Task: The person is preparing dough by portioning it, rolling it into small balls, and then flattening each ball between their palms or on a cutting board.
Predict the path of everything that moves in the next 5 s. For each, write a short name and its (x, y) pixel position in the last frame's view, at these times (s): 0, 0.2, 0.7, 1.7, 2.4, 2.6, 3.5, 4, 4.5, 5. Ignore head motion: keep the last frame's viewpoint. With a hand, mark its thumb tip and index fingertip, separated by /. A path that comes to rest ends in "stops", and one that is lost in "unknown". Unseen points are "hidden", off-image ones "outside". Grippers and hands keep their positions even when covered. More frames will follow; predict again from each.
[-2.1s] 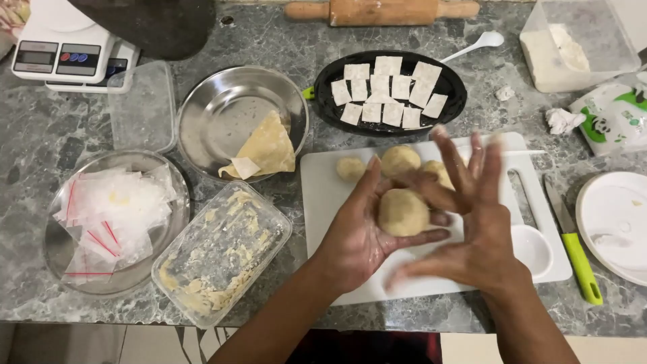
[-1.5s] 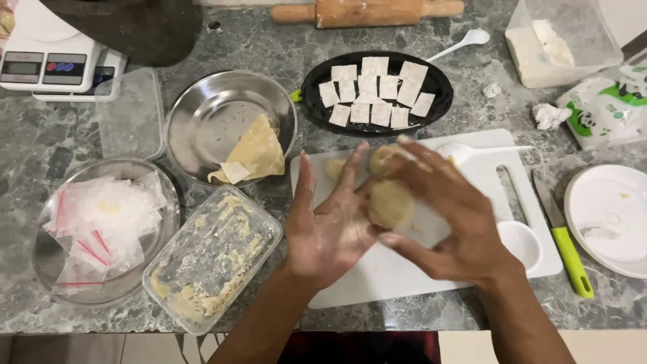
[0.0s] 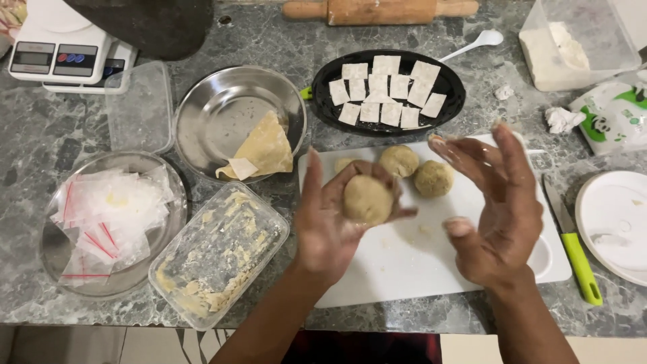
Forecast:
large dough ball: (368, 199) (401, 200) (455, 188) (309, 185) (311, 206) stops
large dough ball: (398, 162) (398, 162) (398, 162) (398, 162) (398, 162) (398, 162) (393, 162) (386, 168) (402, 145) (372, 218)
left hand: (310, 161)/(379, 174) (329, 165)/(410, 154) (279, 187)/(364, 132) (197, 220)/(195, 180) (226, 198)/(225, 166) (247, 199)/(241, 165) (269, 193)/(266, 163) (285, 195)/(274, 165) (316, 187)/(307, 156) (355, 158)/(406, 180)
right hand: (453, 219)/(511, 137) (481, 245)/(478, 149) (426, 182)/(451, 128) (306, 207)/(294, 166) (398, 188)/(381, 150) (392, 187)/(386, 142) (389, 187)/(380, 149) (384, 190)/(378, 166) (402, 167)/(399, 123) (380, 278)/(373, 170)

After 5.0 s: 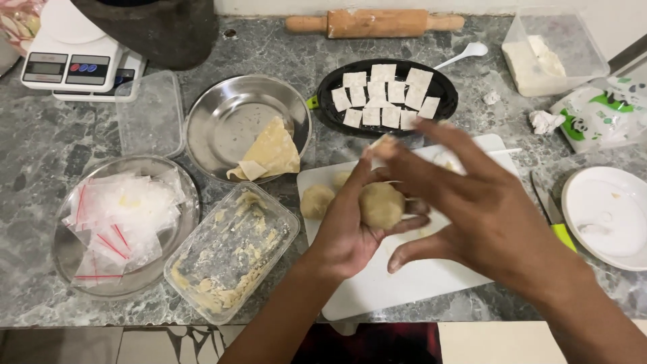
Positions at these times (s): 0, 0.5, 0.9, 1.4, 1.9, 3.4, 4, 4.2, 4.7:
large dough ball: (381, 205) (385, 198) (420, 188) (472, 174) (454, 192) (439, 172) (418, 183) (419, 183) (399, 177)
left hand: (365, 151)/(410, 172) (350, 151)/(390, 186) (355, 162)/(439, 172) (423, 187)/(418, 186) (423, 182)/(412, 155) (445, 209)/(409, 149) (432, 203)/(402, 161) (432, 194)/(410, 162) (432, 194)/(385, 162)
right hand: (391, 260)/(388, 154) (472, 227)/(452, 151) (399, 226)/(402, 160) (585, 140)/(471, 101) (600, 233)/(593, 112) (488, 170)/(442, 128) (434, 225)/(425, 154) (437, 196)/(434, 142) (442, 193)/(477, 114)

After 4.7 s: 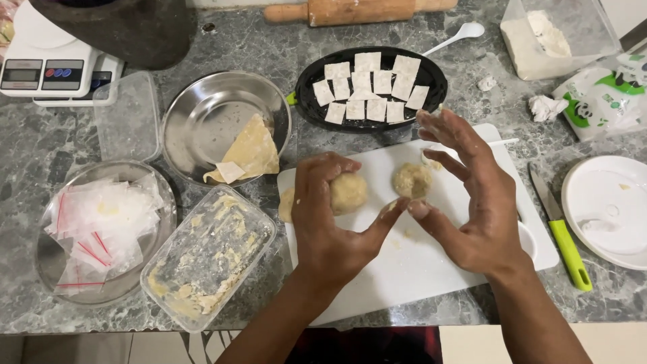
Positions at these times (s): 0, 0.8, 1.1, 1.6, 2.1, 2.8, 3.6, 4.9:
large dough ball: (347, 192) (350, 198) (349, 197) (376, 200) (380, 230) (379, 231) (382, 233) (391, 205)
left hand: (404, 200)/(350, 168) (404, 205)/(353, 173) (418, 213)/(350, 171) (348, 172)/(400, 182) (382, 180)/(417, 197) (379, 176)/(416, 210) (386, 180)/(413, 224) (326, 161)/(410, 171)
right hand: (414, 199)/(449, 111) (398, 204)/(435, 111) (401, 230)/(446, 105) (426, 186)/(502, 96) (400, 211)/(472, 94) (417, 215)/(456, 102) (421, 278)/(470, 95) (485, 203)/(459, 122)

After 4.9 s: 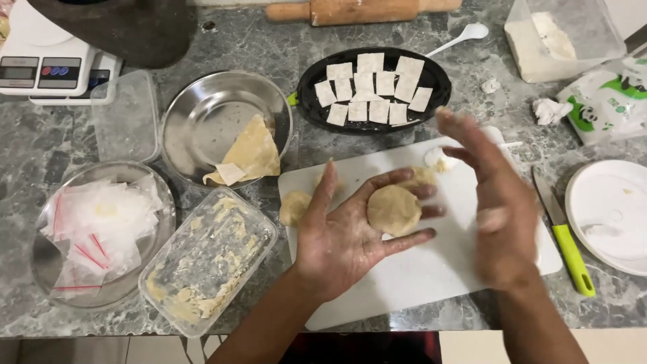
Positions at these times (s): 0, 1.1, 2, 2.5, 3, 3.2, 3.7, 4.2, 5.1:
large dough ball: (393, 209) (382, 203) (374, 224) (366, 263) (335, 276) (339, 265) (346, 245) (332, 239) (298, 227)
left hand: (328, 164)/(413, 174) (345, 163)/(398, 166) (290, 166)/(374, 142) (322, 182)/(397, 149) (264, 197)/(308, 183) (252, 190)/(308, 178) (269, 175)/(347, 139) (287, 206)/(337, 171) (218, 165)/(251, 113)
right hand: (492, 210)/(465, 126) (453, 255)/(437, 131) (353, 358)/(321, 266) (414, 338)/(466, 177) (313, 352)/(305, 211) (318, 233)/(290, 144) outside/(419, 144) (306, 259)/(319, 154) (312, 286)/(286, 194)

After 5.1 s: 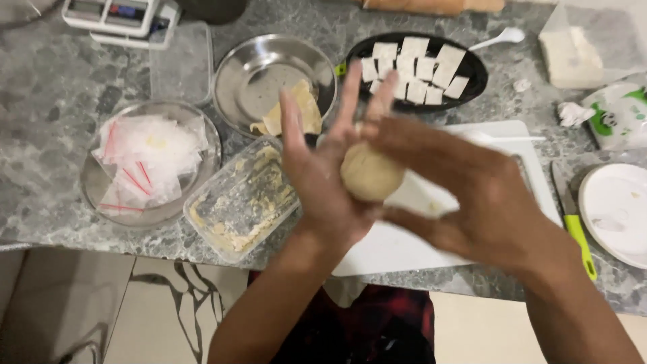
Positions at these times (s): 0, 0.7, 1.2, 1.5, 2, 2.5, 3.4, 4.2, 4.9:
large dough ball: (372, 171) (426, 87) (404, 138) (405, 148) stops
left hand: (307, 108)/(334, 70) (288, 68)/(339, 3) (335, 115)/(346, 62) (337, 109)/(349, 77) (374, 115)/(386, 91) (381, 117)/(387, 97) (429, 215)/(450, 118) (414, 221)/(428, 112) (414, 219)/(424, 109)
right hand: (377, 225)/(377, 134) (464, 91)/(431, 92) (398, 170)/(390, 124) (400, 175)/(394, 94) (439, 187)/(441, 133) (437, 189)/(440, 146) (443, 188)/(443, 153) (449, 164)/(445, 148) (438, 177)/(446, 121)

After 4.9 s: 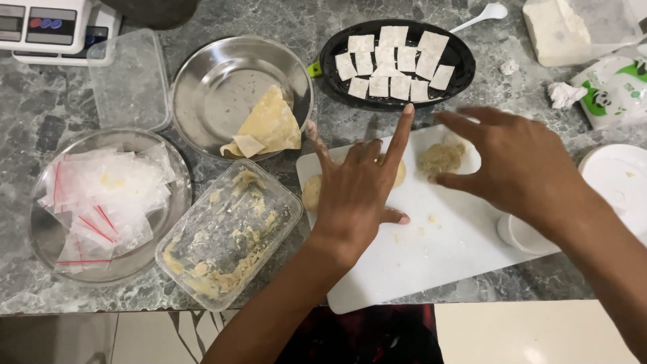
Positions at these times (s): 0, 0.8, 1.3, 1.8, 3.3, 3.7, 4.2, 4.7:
rough dough ball: (443, 162) (443, 166) (478, 140) (486, 155) (397, 195) hidden hidden hidden
left hand: (408, 225)/(408, 110) (409, 226)/(400, 110) (409, 230)/(401, 112) (407, 229)/(421, 121) (403, 168)/(434, 140) (397, 191)/(394, 115) (376, 155)/(441, 124) (377, 162)/(463, 131)
right hand: (429, 181)/(432, 117) (431, 186)/(429, 156) (461, 152)/(464, 129) (517, 132)/(472, 133) (538, 177)/(514, 110) (369, 200)/(370, 108) (386, 230)/(368, 163) (401, 229)/(428, 88)

